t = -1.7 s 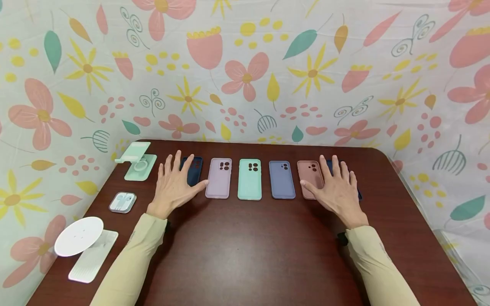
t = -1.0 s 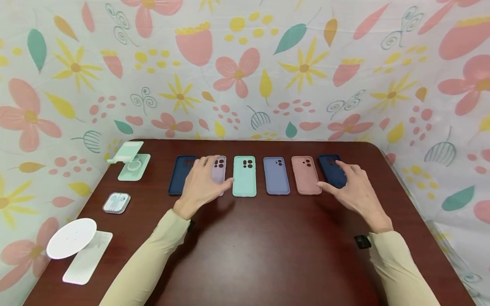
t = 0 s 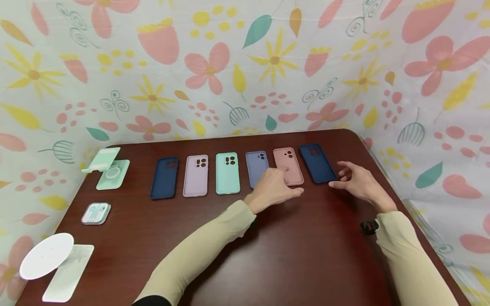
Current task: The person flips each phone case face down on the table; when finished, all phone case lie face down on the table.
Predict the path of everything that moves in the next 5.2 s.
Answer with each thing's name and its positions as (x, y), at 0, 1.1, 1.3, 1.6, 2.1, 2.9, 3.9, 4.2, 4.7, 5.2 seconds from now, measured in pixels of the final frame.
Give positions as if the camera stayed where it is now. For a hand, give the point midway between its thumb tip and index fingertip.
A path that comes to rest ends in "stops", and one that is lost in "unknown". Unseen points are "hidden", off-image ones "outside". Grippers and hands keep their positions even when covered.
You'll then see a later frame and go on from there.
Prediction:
left hand: (304, 179) (328, 187) (326, 186) (326, 185) (332, 185) (342, 177) (332, 164) (330, 162) (329, 163) (328, 166)
right hand: (341, 173) (341, 175) (341, 177) (341, 177) (345, 175) (344, 171) (333, 180) (332, 179) (334, 179) (341, 179)

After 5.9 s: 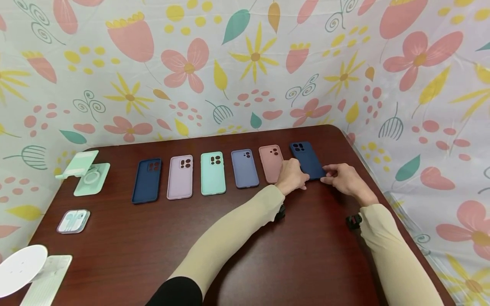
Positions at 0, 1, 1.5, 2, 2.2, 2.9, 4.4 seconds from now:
left hand: (314, 177) (315, 178) (307, 167) (291, 180) (285, 180) (282, 184) unknown
right hand: (330, 174) (332, 174) (320, 169) (305, 172) (300, 173) (295, 175) (295, 172)

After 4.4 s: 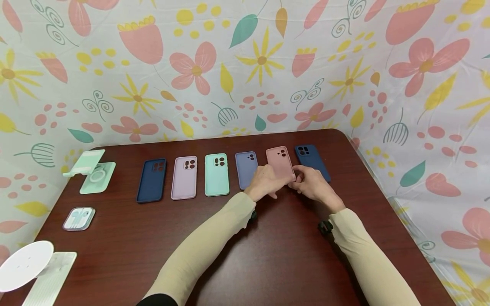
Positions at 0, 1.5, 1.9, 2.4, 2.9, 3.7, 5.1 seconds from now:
right hand: (299, 175) (298, 172) (293, 176) (290, 180) (289, 180) (292, 179) (302, 178)

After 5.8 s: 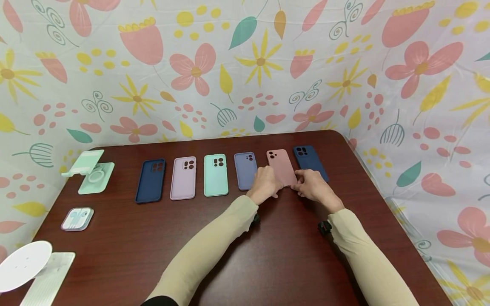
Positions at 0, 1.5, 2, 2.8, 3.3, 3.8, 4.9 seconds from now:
left hand: (287, 187) (253, 186) (253, 187) (253, 185) (253, 179) (259, 179) (267, 178)
right hand: (301, 178) (268, 181) (266, 182) (264, 180) (266, 180) (269, 179) (267, 175)

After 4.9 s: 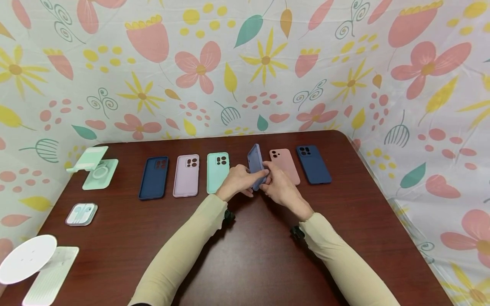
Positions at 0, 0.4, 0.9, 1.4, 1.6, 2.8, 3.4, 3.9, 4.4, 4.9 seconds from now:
left hand: (270, 178) (264, 174) (259, 170) (256, 170) (255, 171) (256, 177) (258, 180) (258, 180) (253, 177) (236, 176)
right hand: (270, 174) (265, 175) (260, 180) (262, 182) (263, 182) (271, 181) (273, 180) (273, 181) (269, 178) (250, 181)

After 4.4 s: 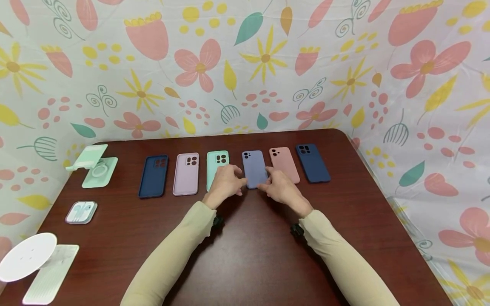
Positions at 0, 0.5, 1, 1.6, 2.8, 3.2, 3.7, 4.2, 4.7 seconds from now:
left hand: (253, 176) (236, 175) (219, 176) (218, 185) (226, 187) (228, 181) (232, 178) (237, 178) (239, 175)
right hand: (269, 176) (250, 179) (239, 181) (236, 182) (235, 181) (237, 180) (238, 178) stops

